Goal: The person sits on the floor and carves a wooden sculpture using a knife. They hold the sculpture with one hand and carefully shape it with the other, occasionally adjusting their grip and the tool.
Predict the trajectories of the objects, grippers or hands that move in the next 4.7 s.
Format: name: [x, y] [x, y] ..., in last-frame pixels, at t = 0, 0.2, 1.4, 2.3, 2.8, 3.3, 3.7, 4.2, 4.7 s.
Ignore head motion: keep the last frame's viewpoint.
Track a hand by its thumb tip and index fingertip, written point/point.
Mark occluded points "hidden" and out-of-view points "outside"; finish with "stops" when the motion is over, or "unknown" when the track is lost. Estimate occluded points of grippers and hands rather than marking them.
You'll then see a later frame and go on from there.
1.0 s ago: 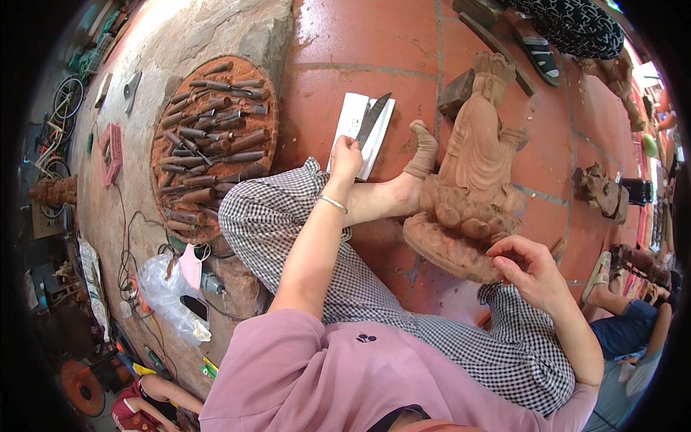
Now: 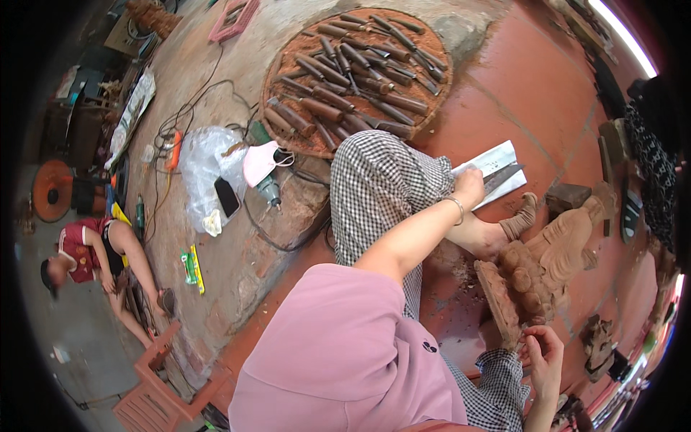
flat steel carving knife: [497, 178] [497, 177] [548, 284] [578, 358] [575, 356] [553, 346] [546, 343] stops
left hand: [476, 186]/[477, 182] [476, 185]/[474, 172] [537, 286]/[539, 280] [464, 393]/[466, 381] [496, 312]/[510, 310] [492, 303]/[503, 313] [531, 262]/[538, 255] [526, 263]/[533, 251] unknown
right hand: [529, 336]/[526, 333] [527, 336]/[524, 333] [541, 325]/[563, 301] [591, 345]/[570, 335] [585, 343]/[561, 339] [539, 334]/[534, 332] [531, 334]/[532, 338] [526, 331]/[527, 333] [532, 329]/[528, 332]

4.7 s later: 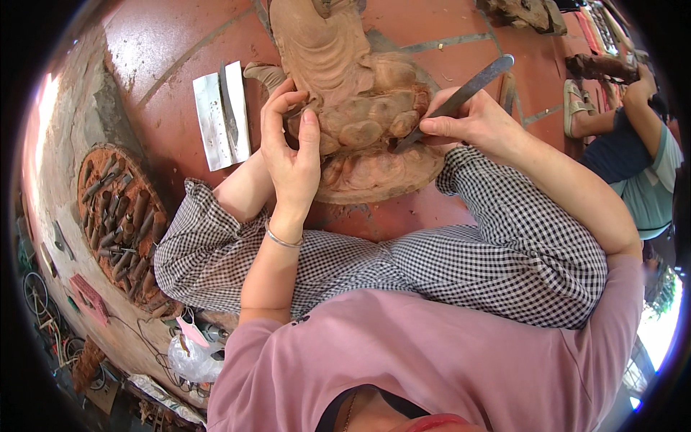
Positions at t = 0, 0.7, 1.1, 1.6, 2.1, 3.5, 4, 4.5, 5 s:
flat steel carving knife: [455, 103] [456, 103] [447, 114] [461, 103] [469, 100] [392, 101] [404, 103] [443, 128] [443, 97]
right hand: [423, 129]/[428, 131] [422, 133]/[428, 136] [414, 143]/[424, 144] [423, 132]/[426, 139] [419, 139]/[426, 140] [391, 183]/[392, 166] [379, 170]/[379, 154] [383, 169]/[387, 160] [392, 149]/[398, 151]

